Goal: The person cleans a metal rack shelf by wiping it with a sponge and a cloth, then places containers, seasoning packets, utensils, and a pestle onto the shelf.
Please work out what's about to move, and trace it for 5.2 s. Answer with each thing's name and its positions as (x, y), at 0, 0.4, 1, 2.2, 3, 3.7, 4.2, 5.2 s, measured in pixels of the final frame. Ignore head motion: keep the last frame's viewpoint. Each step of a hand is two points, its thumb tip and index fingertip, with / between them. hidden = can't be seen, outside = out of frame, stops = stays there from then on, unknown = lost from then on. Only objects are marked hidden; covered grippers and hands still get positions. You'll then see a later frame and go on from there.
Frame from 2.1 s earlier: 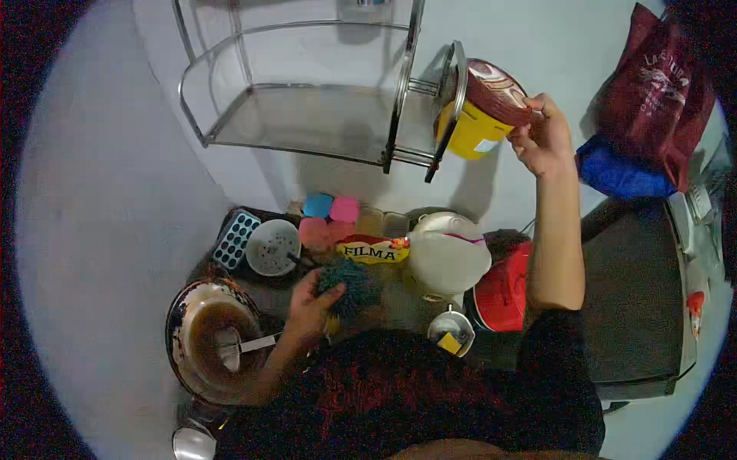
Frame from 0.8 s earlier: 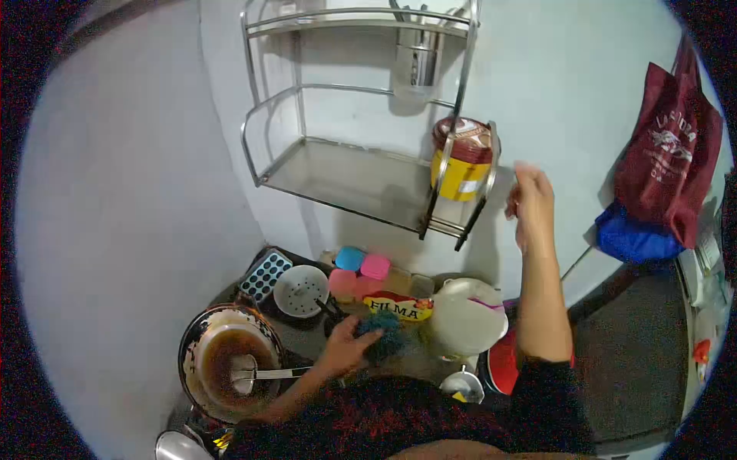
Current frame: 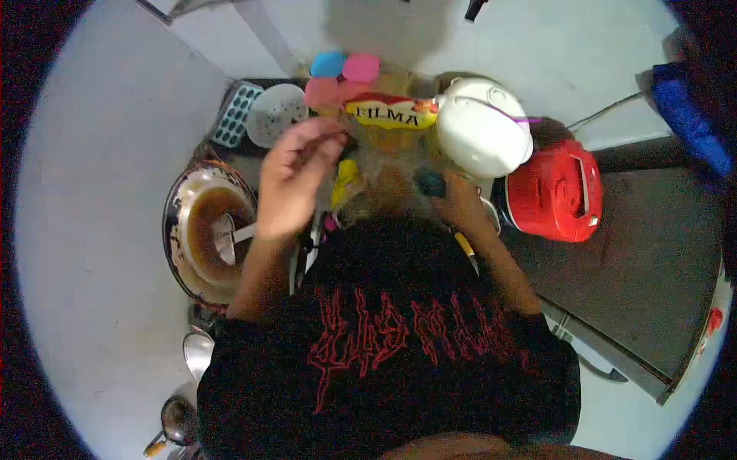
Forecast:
pink round plastic stool: hidden hidden hidden (517, 357) (517, 357) (517, 357) (519, 357) (474, 319)
left hand: (332, 147)/(333, 125) (317, 176)/(316, 153) (322, 196)/(316, 172) outside (565, 115)/(549, 75) (552, 385)/(557, 379) (532, 398)/(531, 393) (496, 381)/(496, 374)
right hand: (436, 199)/(438, 177) (391, 218)/(387, 206) (394, 208)/(400, 198) (423, 209)/(422, 180) (524, 364)/(524, 356) (497, 372)/(498, 369) (522, 368)/(525, 372) (483, 331)/(487, 327)

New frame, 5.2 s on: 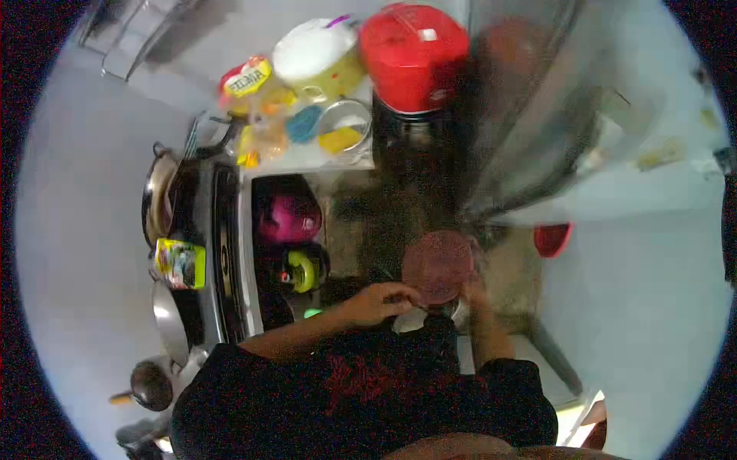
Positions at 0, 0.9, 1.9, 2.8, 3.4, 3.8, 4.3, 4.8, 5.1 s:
pink round plastic stool: (439, 267) (353, 226) (332, 233) (332, 233) hidden hidden hidden hidden hidden
left hand: (410, 308)/(417, 300) (289, 282)/(295, 276) (204, 240)/(205, 226) (134, 6)/(130, 4) outside/(139, 1) (137, 3)/(141, 5) unknown
right hand: (454, 279)/(464, 275) (370, 230)/(378, 225) (411, 165)/(420, 154) (301, 85)/(298, 82) (271, 35)/(279, 34) (348, 96)/(356, 98) (367, 124)/(381, 132) (362, 147)/(377, 153) (363, 134)/(379, 140)

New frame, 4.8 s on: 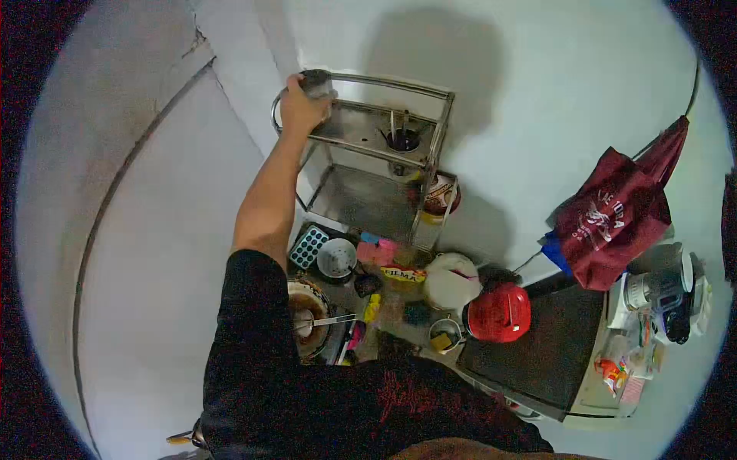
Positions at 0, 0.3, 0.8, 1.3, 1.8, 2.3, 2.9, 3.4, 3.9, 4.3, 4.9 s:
teal chenille cloth: (417, 313) (417, 313) (417, 313) (417, 313) (417, 313) (417, 313) (417, 313) (417, 313) (417, 311) (406, 296) (402, 322)
clear jar with black lid: (314, 87) (306, 67) (416, 230) (480, 310) (473, 307) (417, 328) (411, 332) (408, 323) stops
yellow sponge: (441, 342) (441, 342) (441, 342) (441, 342) (441, 342) (441, 342) (436, 322) (438, 324) (443, 327) (439, 330) (445, 327)
left hand: (334, 96)/(301, 81) (321, 81)/(288, 61) (430, 275)/(417, 216) (472, 343)/(489, 303) (468, 331)/(495, 285) (420, 337)/(427, 306) (409, 337)/(423, 319) (410, 326)/(416, 307) (414, 300)/(411, 295) (412, 302)/(412, 293) (404, 327)/(399, 317)
right hand: (478, 394)/(479, 394) (482, 392)/(483, 391) (484, 323)/(490, 297) (485, 344)/(518, 288) (468, 330)/(503, 284) (442, 339)/(456, 329) (432, 323)/(435, 319) (433, 323)/(436, 322) (441, 328)/(441, 327) (438, 330)/(443, 323) (443, 325)/(446, 324)

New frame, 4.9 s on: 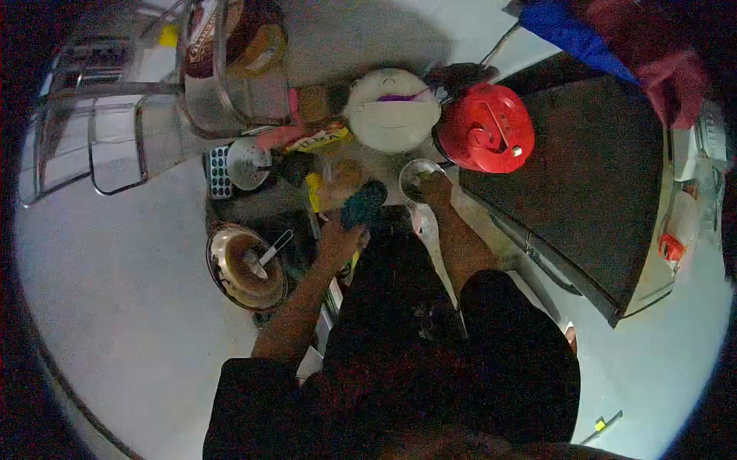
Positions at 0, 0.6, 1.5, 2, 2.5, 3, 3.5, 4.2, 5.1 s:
teal chenille cloth: (363, 205) (364, 226) (64, 182) (59, 166) (61, 171) (68, 170) (69, 179) (76, 176) (80, 180)
yellow sponge: (424, 179) (383, 209) hidden hidden hidden hidden hidden hidden hidden
left hand: (362, 225)/(350, 210) (333, 229)/(346, 211) (44, 208)/(43, 185) (44, 207)/(40, 177) (46, 209)/(41, 181) (49, 207)/(48, 182) (50, 217)/(49, 190) (54, 220)/(55, 187) (56, 228)/(60, 190)
right hand: (420, 180)/(423, 176) (377, 232)/(378, 207) unknown

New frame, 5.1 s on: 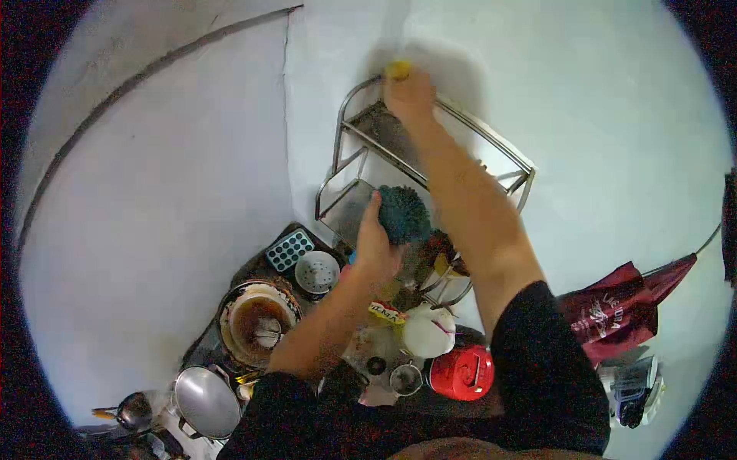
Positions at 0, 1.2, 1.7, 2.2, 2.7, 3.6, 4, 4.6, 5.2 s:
teal chenille cloth: (403, 215) (433, 237) (442, 252) (423, 254) (437, 266) (388, 280) (380, 284) (399, 296) (410, 296)
yellow sponge: (398, 71) (515, 111) (482, 116) (525, 127) (455, 140) (426, 103) (407, 135) (429, 159) (373, 115)
left hand: (377, 195)/(398, 195) (409, 210)/(431, 210) (417, 226)/(440, 227) (399, 229)/(422, 231) (419, 239)/(443, 244) (363, 257)/(398, 257) (358, 264)/(376, 261) (378, 271)/(403, 271) (387, 273)/(409, 274)
right hand: (394, 82)/(394, 81) (526, 124)/(522, 115) (487, 126)/(480, 114) (533, 144)/(532, 121) (473, 149)/(476, 143) (427, 113)/(425, 107) (418, 139)/(410, 137) (435, 175)/(441, 174) (375, 129)/(376, 128)

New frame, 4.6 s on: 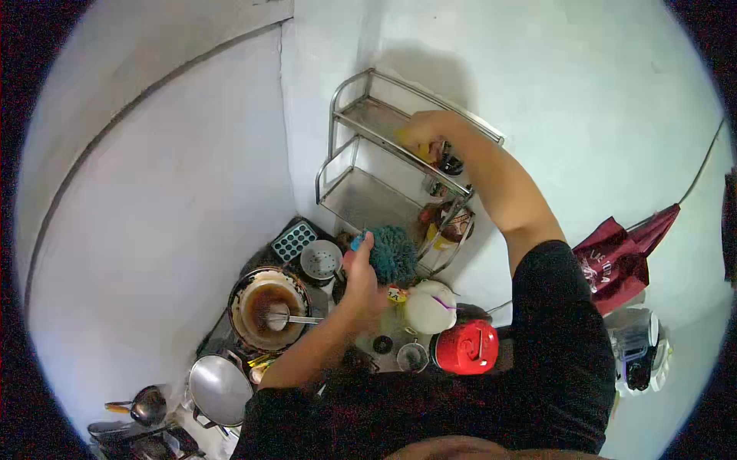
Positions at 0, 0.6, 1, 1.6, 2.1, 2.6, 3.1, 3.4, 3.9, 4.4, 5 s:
teal chenille cloth: (390, 255) (401, 256) (382, 257) (393, 298) (415, 321) (439, 284) (467, 115) (391, 81) (346, 72) (355, 64) (369, 113)
yellow sponge: (411, 140) (357, 106) (386, 98) (442, 326) (419, 358) (407, 351) stops
left hand: (370, 234)/(392, 234) (379, 236)/(398, 237) (359, 239)/(382, 236) (383, 283)/(395, 286) (411, 309)/(413, 313) (428, 286)/(430, 283) (390, 249)/(393, 243) (369, 271)/(371, 263) (340, 276)/(347, 273) (363, 269)/(371, 266) (345, 281)/(355, 279)
right hand: (416, 152)/(422, 151) (360, 117)/(361, 117) (404, 97)/(395, 95) (463, 329)/(458, 317) (431, 357)/(423, 352) (444, 289)/(438, 280) (472, 119)/(477, 107) (404, 87)/(405, 86) (350, 78)/(349, 74) (359, 74)/(354, 65) (363, 99)/(368, 91)

